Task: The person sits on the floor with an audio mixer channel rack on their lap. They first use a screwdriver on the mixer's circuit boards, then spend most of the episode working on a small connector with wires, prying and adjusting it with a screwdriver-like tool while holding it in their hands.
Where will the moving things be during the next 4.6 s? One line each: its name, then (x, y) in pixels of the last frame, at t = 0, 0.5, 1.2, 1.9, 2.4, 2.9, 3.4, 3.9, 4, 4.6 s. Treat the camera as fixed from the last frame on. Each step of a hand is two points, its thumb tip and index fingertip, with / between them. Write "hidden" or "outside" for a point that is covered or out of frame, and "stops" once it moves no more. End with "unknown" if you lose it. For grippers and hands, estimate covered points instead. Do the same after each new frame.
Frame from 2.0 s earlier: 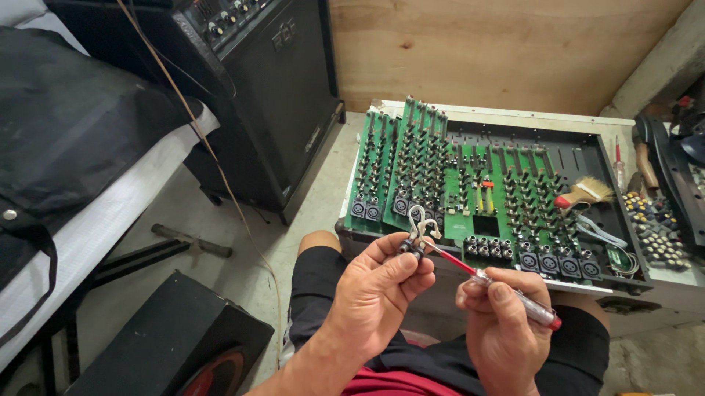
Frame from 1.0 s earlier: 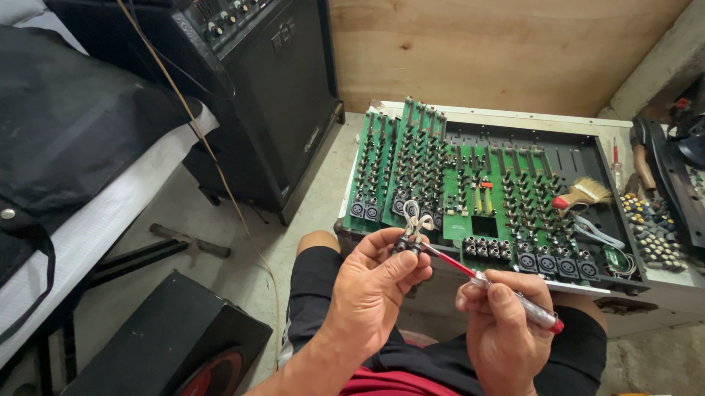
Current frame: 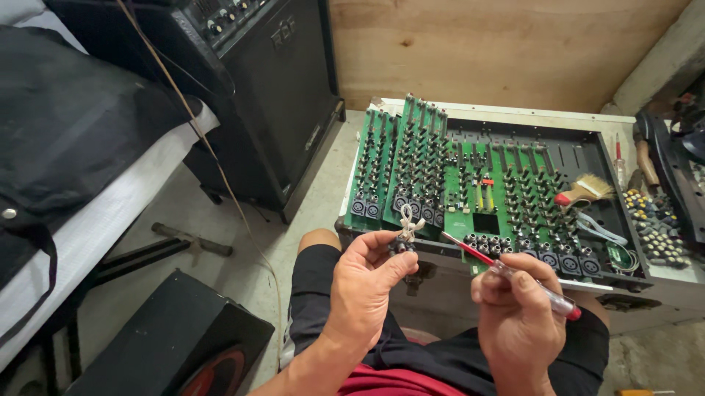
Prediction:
black RCA jack block with white wires: (404, 240) (417, 247) (421, 256) (418, 252) (420, 250) (422, 250) (423, 257) stops
red tester screwdriver with clear handle: (511, 275) (505, 280) (514, 294) (517, 296) (519, 295) (513, 288) (506, 301) (480, 320) (475, 320) (474, 317)
left hand: (409, 258)/(398, 237) (413, 263)/(411, 241) (413, 269)/(415, 240) (410, 267)/(413, 245) (412, 269)/(411, 247) (413, 269)/(412, 248) (426, 277)/(424, 247) stops
right hand: (527, 278)/(516, 258) (506, 282)/(503, 268) (512, 301)/(509, 289) (516, 299)/(512, 289) (515, 297)/(515, 285) (510, 288)/(512, 275) (492, 298)/(499, 292) (457, 304)/(474, 298) stops

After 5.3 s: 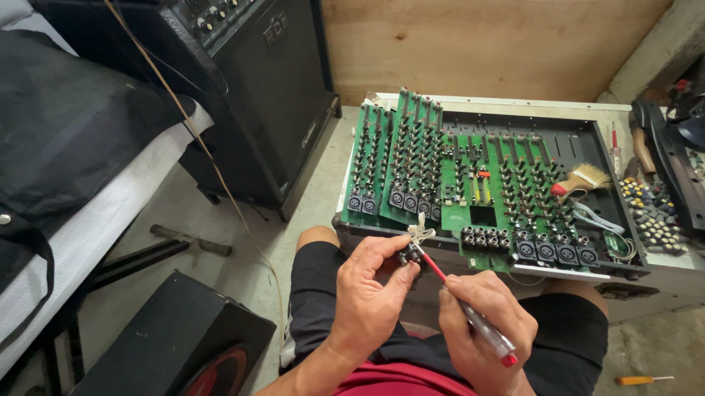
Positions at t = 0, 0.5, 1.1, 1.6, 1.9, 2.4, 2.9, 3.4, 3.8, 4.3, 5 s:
black RCA jack block with white wires: (411, 250) (413, 246) (414, 250) (411, 252) (409, 250) (437, 270) (444, 277) (426, 267) (423, 264) (424, 261) (410, 261)
red tester screwdriver with clear handle: (460, 300) (480, 302) (484, 315) (511, 319) (508, 290) (486, 259) (467, 269) (457, 273) (462, 271) (466, 272) (503, 288)
left hand: (415, 267)/(408, 240) (402, 256)/(408, 239) (406, 260)/(409, 234) (398, 256)/(405, 234) (398, 260)/(405, 235) (429, 286)/(431, 264) (438, 299)/(430, 263) (426, 283)/(422, 255) (416, 275)/(410, 260) (413, 270)/(416, 247) (392, 250)/(404, 248)
right hand: (444, 287)/(456, 279) (462, 289)/(473, 280) (465, 303)/(478, 293) (501, 312)/(517, 301) (490, 284)/(501, 268) (460, 264)/(468, 246) (449, 270)/(451, 260) (438, 277)/(438, 265) (440, 273)/(442, 264) (448, 270)/(446, 261) (505, 288)/(500, 271)

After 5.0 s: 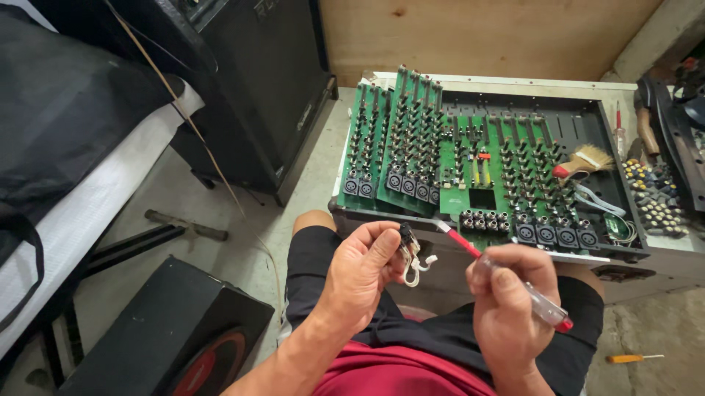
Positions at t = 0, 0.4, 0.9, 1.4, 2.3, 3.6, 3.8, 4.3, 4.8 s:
black RCA jack block with white wires: (408, 245) (401, 248) (394, 253) (400, 255) stops
red tester screwdriver with clear handle: (502, 273) (480, 279) (462, 306) (461, 309) (460, 309) (480, 307) (469, 307) (454, 312) (452, 310)
left hand: (389, 235)/(401, 232) (382, 227)/(401, 241) (375, 230)/(404, 234) (378, 235)/(411, 243) stops
right hand: (504, 272)/(499, 255) (457, 272)/(457, 256) (434, 286)/(440, 268) (432, 288)/(435, 276) (431, 286)/(434, 277) (452, 283)/(455, 274) (438, 285)/(439, 277) (424, 282)/(428, 276) (417, 283)/(425, 276)

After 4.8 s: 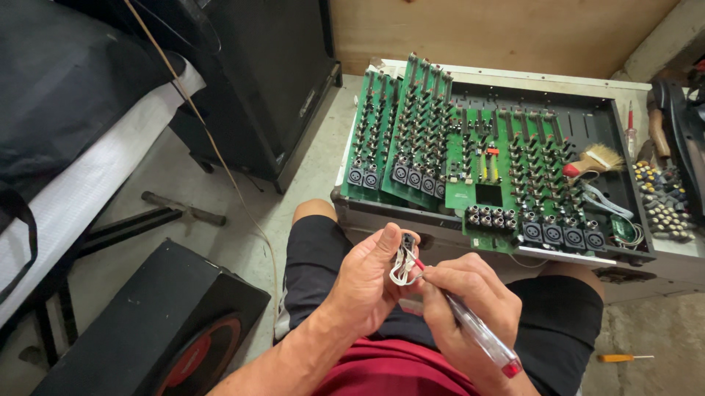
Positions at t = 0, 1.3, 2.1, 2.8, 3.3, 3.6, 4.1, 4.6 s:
red tester screwdriver with clear handle: (458, 308) (450, 312) (455, 314) (445, 306) (449, 311) (458, 309) (449, 313) (439, 315)
right hand: (423, 278)/(432, 271) (419, 280)/(423, 272) (426, 281)/(434, 273) (416, 277)/(422, 267) (419, 280)/(426, 272) (427, 276)/(436, 270) (414, 282)/(421, 274) (408, 284)/(411, 276)

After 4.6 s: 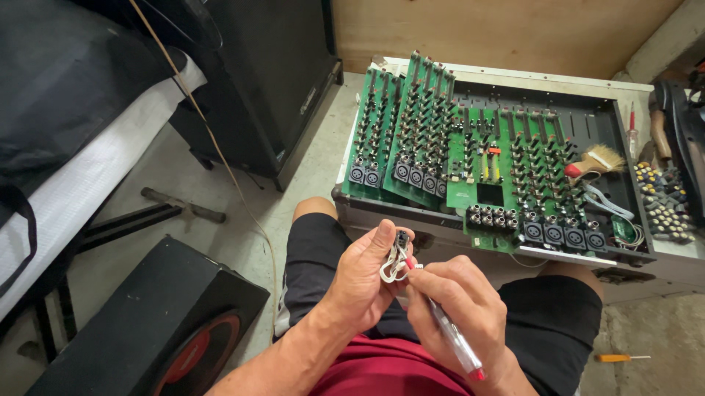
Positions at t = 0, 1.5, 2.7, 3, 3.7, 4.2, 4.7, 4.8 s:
black RCA jack block with white wires: (398, 250) (398, 250) (397, 275) (380, 299) stops
red tester screwdriver with clear handle: (441, 314) (436, 308) (485, 288) (454, 290) (456, 284) (456, 290) stops
left hand: (381, 223)/(408, 237) (380, 222)/(409, 239) (377, 246)/(410, 268) (362, 266)/(391, 294) (359, 266)/(391, 304) (364, 266)/(388, 303) stops
right hand: (409, 283)/(413, 274) (408, 281)/(414, 270) (442, 277)/(438, 266) (413, 290)/(411, 282) (419, 288)/(413, 287) (414, 294)/(406, 292) stops

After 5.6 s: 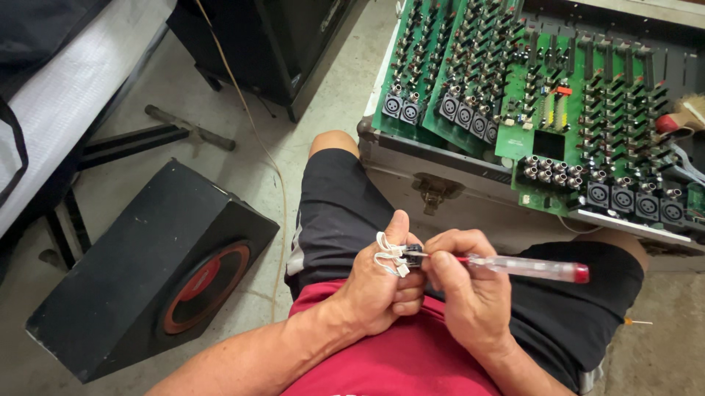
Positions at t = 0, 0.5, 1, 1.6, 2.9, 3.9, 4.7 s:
black RCA jack block with white wires: (405, 257) (406, 256) (410, 255) (414, 258) (415, 268) (423, 255) (427, 235)
red tester screwdriver with clear handle: (499, 264) (518, 263) (515, 265) (520, 264) (534, 272) (512, 286) (513, 299)
left hand: (396, 215)/(414, 261) (397, 212)/(421, 260) (398, 212)/(425, 259) (405, 212)/(428, 262) (408, 224)/(428, 269) (411, 219)/(439, 233) (416, 232)/(430, 218)
right hand: (440, 255)/(438, 252) (463, 256)/(459, 253) (457, 254)/(455, 253) (464, 256)/(461, 255) (475, 265)/(473, 263) (453, 258)/(461, 250) (455, 253)/(472, 248)

